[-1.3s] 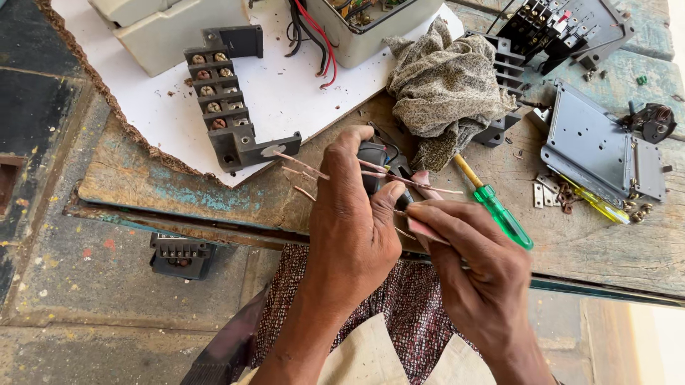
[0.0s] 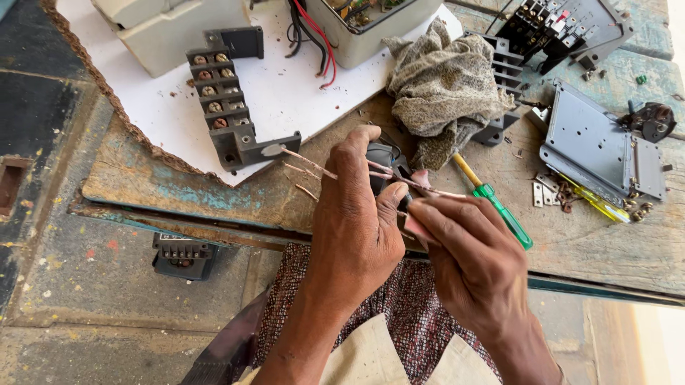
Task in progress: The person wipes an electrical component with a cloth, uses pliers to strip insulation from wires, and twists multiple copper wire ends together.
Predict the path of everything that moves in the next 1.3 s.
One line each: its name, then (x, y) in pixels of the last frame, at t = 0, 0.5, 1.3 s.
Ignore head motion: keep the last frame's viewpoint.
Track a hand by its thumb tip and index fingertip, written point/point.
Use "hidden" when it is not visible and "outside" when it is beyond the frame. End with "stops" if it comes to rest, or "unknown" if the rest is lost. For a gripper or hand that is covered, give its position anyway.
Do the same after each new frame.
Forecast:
right hand: (415, 225)/(414, 203) (417, 229)/(411, 207) (425, 228)/(428, 210)

